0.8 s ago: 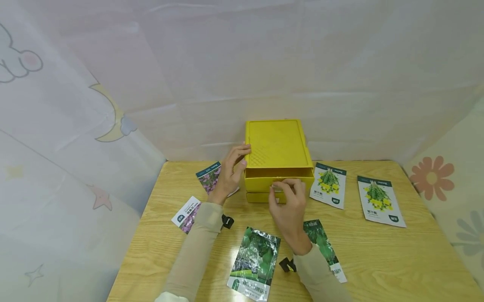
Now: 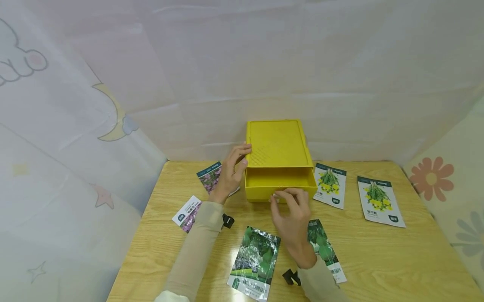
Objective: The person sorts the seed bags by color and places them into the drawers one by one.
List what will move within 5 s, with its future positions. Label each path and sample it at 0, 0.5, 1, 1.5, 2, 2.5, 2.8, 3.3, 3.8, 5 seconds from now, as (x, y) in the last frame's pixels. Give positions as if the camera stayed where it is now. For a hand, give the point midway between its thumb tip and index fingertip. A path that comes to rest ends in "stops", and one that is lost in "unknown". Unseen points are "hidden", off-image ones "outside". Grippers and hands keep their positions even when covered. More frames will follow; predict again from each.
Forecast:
yellow plastic drawer with white handle: (281, 183) (281, 186) (281, 188) (282, 190) stops
left hand: (254, 156) (254, 155) (253, 156) (253, 156) (253, 155) (253, 155) (252, 155) (245, 165) (240, 187) (247, 258)
right hand: (278, 196) (279, 201) (279, 205) (280, 208) (280, 211) (281, 213) (282, 213) (284, 219) (280, 226) (273, 243)

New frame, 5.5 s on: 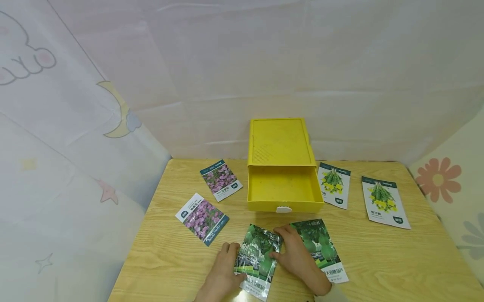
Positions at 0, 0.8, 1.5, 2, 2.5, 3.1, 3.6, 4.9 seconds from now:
green gourd seed bag: (257, 261) (257, 258) (262, 260) (270, 262) (277, 257) (284, 250) (287, 248) (292, 246)
left hand: (248, 264) (247, 258) (252, 257) (254, 250) (255, 246) stops
right hand: (276, 243) (279, 237) (285, 239) (296, 244) (306, 245) (318, 243) (321, 242) (332, 243)

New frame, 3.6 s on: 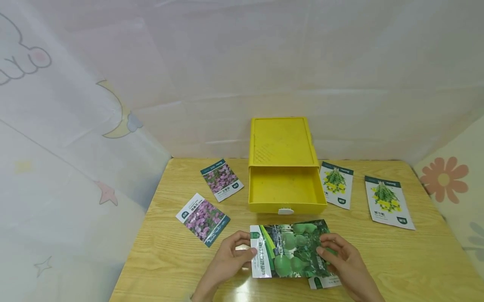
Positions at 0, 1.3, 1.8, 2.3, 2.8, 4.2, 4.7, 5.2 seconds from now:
green gourd seed bag: (289, 251) (294, 249) (292, 244) (292, 234) (288, 224) (289, 195) (288, 190) (288, 186)
left hand: (260, 247) (259, 249) (255, 243) (255, 234) (253, 225) (256, 211) (256, 207) (257, 204)
right hand: (324, 244) (336, 246) (339, 244) (341, 238) (336, 233) (335, 213) (334, 211) (332, 205)

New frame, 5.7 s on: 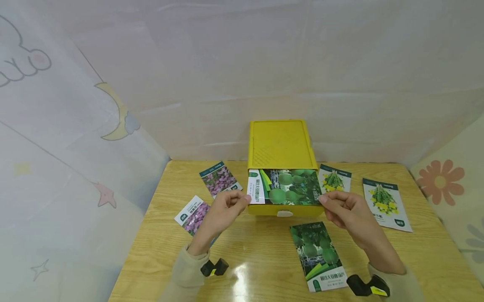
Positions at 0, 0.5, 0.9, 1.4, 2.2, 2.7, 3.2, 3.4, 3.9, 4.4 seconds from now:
left hand: (254, 204) (254, 202) (256, 196) (257, 192) (256, 187) (255, 187) (253, 188) (252, 189) (247, 191) (250, 201)
right hand: (328, 203) (329, 201) (327, 195) (324, 191) (323, 185) (323, 186) (325, 188) (326, 188) (331, 191) (334, 205)

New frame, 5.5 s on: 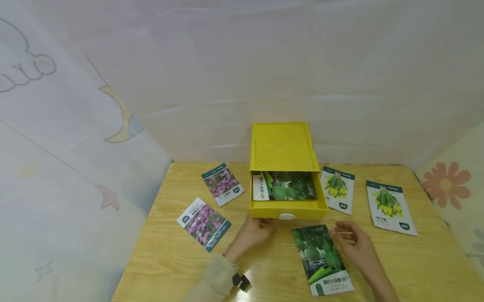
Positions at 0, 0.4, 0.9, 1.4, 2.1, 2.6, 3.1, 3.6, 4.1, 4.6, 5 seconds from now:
green gourd seed bag: (321, 259) (321, 259) (320, 259) (321, 259) (323, 260) (322, 261) (320, 263) (318, 260) (314, 256) stops
left hand: (280, 218) (286, 220) (304, 229) (308, 232) (314, 236) (312, 233) (306, 233) (299, 232) (294, 229) (290, 229) (288, 236)
right hand: (339, 226) (337, 232) (335, 243) (339, 254) (337, 268) (336, 268) (336, 266) (343, 263) (342, 264) (340, 267) (345, 265)

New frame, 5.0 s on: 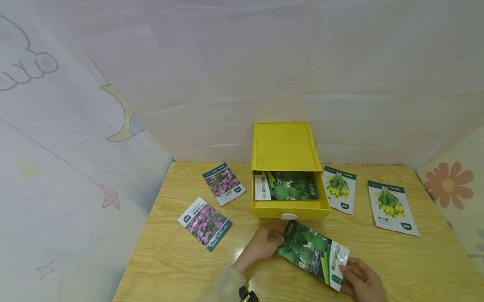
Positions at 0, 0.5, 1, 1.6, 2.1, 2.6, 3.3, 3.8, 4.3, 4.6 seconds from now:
green gourd seed bag: (313, 255) (310, 257) (303, 256) (301, 254) (299, 253) (299, 251) (297, 249) (296, 248) (296, 244) (297, 240)
left hand: (290, 236) (285, 245) (278, 251) (274, 251) (270, 249) (269, 248) (266, 248) (264, 246) (261, 243) (262, 240)
right hand: (346, 266) (344, 263) (337, 260) (335, 255) (335, 252) (337, 247) (335, 245) (335, 244) (337, 240) (340, 237)

